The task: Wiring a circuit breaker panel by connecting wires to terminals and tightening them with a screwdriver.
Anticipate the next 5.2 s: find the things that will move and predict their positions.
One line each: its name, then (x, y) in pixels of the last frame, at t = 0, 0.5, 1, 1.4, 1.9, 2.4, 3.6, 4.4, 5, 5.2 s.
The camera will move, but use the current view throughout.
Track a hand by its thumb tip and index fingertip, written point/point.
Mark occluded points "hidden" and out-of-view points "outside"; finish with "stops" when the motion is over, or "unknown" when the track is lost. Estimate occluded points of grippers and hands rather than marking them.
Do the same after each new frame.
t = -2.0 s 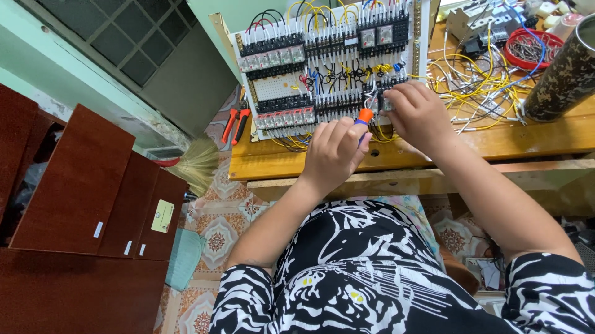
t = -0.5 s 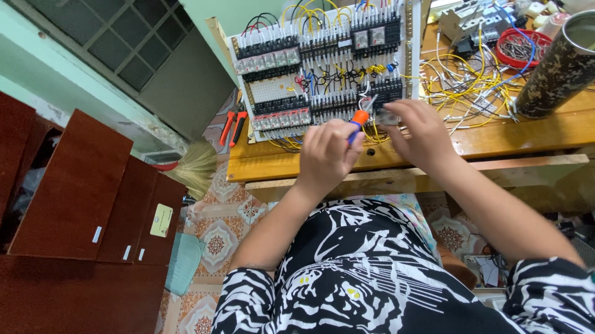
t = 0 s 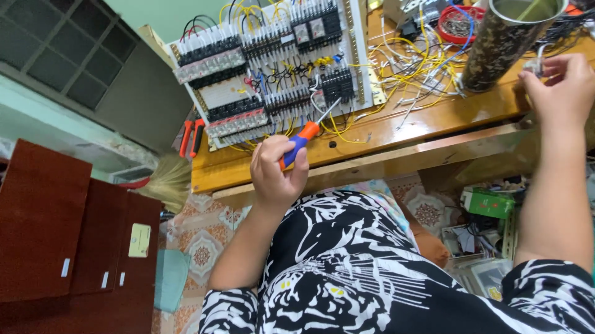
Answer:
orange and blue screwdriver: (308, 133) (302, 114) (301, 90) (279, 104) (283, 121) (290, 122) (305, 102) (320, 98) (323, 98) (339, 105)
small clear plastic relay: (533, 68) (515, 74) stops
yellow wire with white ends: (340, 135) (340, 135) (338, 123) (328, 101) (328, 98) (329, 97) (338, 93) (340, 94) (339, 92) (340, 78)
left hand: (304, 153)/(290, 146) (304, 133)/(290, 127) (304, 104)/(291, 97) (280, 120)/(263, 114) (282, 136)/(266, 130) (288, 139)/(273, 133) (310, 116)/(299, 109) (324, 113)/(318, 108) (332, 110)/(326, 106) (343, 120)/(351, 88)
right hand: (523, 71)/(547, 67) (390, 146)/(399, 127) (355, 79)/(353, 75) (331, 77)/(325, 72) (335, 68)/(334, 67) (329, 68)/(329, 69) (338, 70)/(335, 69) stops

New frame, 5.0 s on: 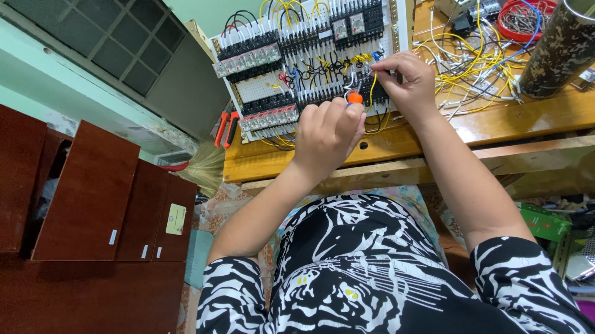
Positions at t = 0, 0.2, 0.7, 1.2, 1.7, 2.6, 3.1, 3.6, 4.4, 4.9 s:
orange and blue screwdriver: (354, 99) (371, 107) (358, 101) (351, 95) (345, 100) (324, 127) (332, 126) (334, 130) (330, 136) (333, 129)
yellow wire with white ends: (372, 93) (375, 78) (369, 89) (362, 80) (367, 93) stops
left hand: (362, 112)/(357, 108) (374, 123)/(384, 90) (378, 123)/(361, 95) (369, 116)/(367, 84) (363, 119)/(347, 108) (329, 145)/(318, 136) (335, 143)/(324, 135) (336, 148)/(325, 140) (331, 155)/(323, 146) (334, 148)/(324, 139)
right hand: (374, 69)/(373, 68) (374, 69)/(372, 68) (373, 65)/(369, 64) (366, 68)/(361, 66) (362, 66)/(360, 66) (366, 70)/(363, 67) (366, 65)/(361, 64) (364, 66)/(361, 65) (369, 67)/(362, 65) (370, 66)/(364, 66)

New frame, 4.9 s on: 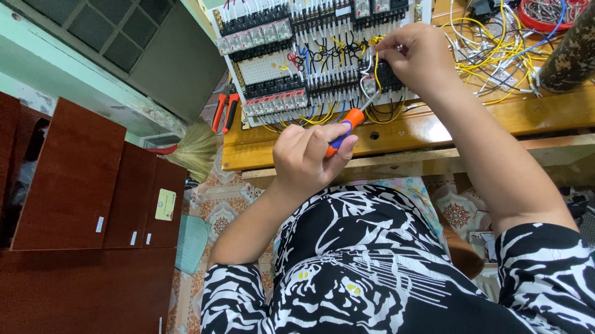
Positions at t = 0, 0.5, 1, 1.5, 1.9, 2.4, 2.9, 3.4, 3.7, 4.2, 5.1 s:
orange and blue screwdriver: (353, 119) (364, 86) (373, 83) (376, 86) (376, 80) (372, 73) (358, 61) (358, 50) (339, 57) (313, 67) (313, 68)
yellow wire with white ends: (377, 78) (376, 81) (375, 77) (378, 74) (384, 65) (391, 65) (384, 75) (374, 77) stops
left hand: (353, 140)/(342, 130) (371, 101)/(358, 91) (380, 99)/(369, 88) (388, 105)/(377, 99) (393, 100)/(391, 78) (384, 94)/(390, 71) (380, 52)/(381, 32) (375, 41)/(375, 44) (373, 42)/(372, 41) (358, 47)/(366, 46) (361, 50)/(366, 49)
right hand: (384, 50)/(377, 49) (385, 48)/(379, 51) (385, 50)/(380, 50) (393, 43)/(393, 43) (398, 41)/(399, 38) (409, 39)/(412, 32) (403, 44)/(406, 53) (383, 45)/(384, 36) (378, 47)/(376, 40) (390, 45)/(390, 42) (378, 51)/(376, 49)

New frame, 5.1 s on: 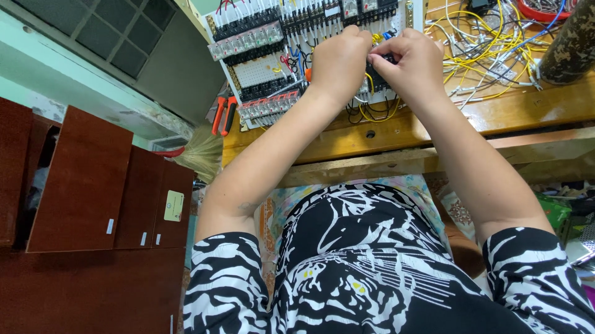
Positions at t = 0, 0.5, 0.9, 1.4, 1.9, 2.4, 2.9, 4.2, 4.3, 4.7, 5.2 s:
orange and blue screwdriver: (309, 75) (311, 77) (327, 76) (363, 73) (364, 84) hidden hidden hidden hidden hidden hidden
left hand: (356, 56)/(361, 54) (363, 59)/(364, 64) (353, 65)/(357, 28) (368, 83)/(366, 62) (371, 89)/(370, 69) (384, 112)/(412, 90) (378, 92)/(385, 49) (376, 84)/(391, 68) (382, 83)/(383, 60) (365, 78)/(370, 75) (372, 78)/(375, 90)
right hand: (374, 56)/(371, 54) (373, 56)/(375, 53) (370, 58)/(376, 54) (370, 57)/(376, 55) (373, 56)/(376, 56) (373, 55)/(377, 55) (374, 53)/(385, 58) (395, 57)/(389, 58) (390, 55)/(385, 56) (384, 57)/(376, 53) (385, 53)/(376, 56)

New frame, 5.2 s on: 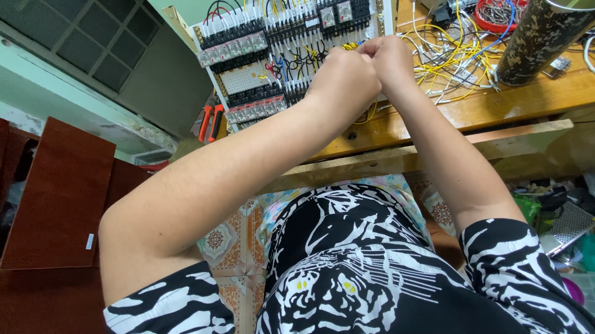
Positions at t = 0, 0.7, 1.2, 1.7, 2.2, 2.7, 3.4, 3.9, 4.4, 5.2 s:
orange and blue screwdriver: hidden hidden hidden hidden (310, 135) (306, 163) (307, 164) (305, 115) (310, 103) (304, 124)
left hand: (352, 82)/(356, 93) (357, 93)/(359, 93) (353, 86)/(351, 97) (367, 93)/(345, 91) (313, 138)/(309, 124) (306, 164)/(305, 154) (315, 169)/(305, 151) (311, 121)/(306, 110) (313, 108)/(313, 97) (308, 132)/(306, 116)
right hand: (363, 61)/(355, 64) (362, 64)/(354, 60) (364, 65)/(355, 63) (375, 76)/(368, 73) (356, 92)/(356, 90) (355, 101)/(355, 101) (353, 100)/(350, 93) (356, 98)/(354, 94) (354, 95)/(354, 93) (366, 98)/(364, 85)

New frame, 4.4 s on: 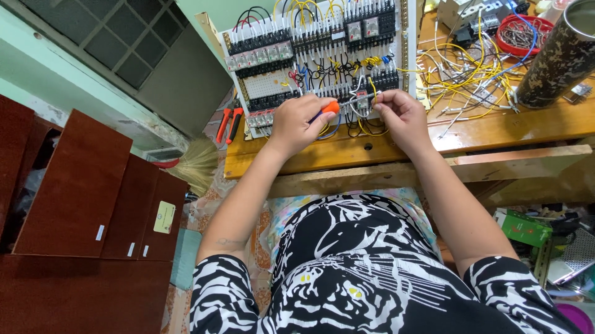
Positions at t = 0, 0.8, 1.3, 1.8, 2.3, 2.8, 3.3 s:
orange and blue screwdriver: (331, 109) (323, 128) (328, 166) (334, 168) (374, 135) (374, 127) (379, 113)
left hand: (334, 114)/(335, 103) (326, 137)/(326, 120) (331, 176)/(324, 159) (333, 186)/(321, 172) (382, 161)/(382, 150) (379, 148)/(379, 134) (379, 136)/(391, 110)
right hand: (375, 103)/(374, 101) (386, 107)/(385, 94) (372, 113)/(377, 108) (379, 114)/(379, 110) (378, 108)/(383, 81) (380, 107)/(385, 80) (382, 104)/(384, 79)

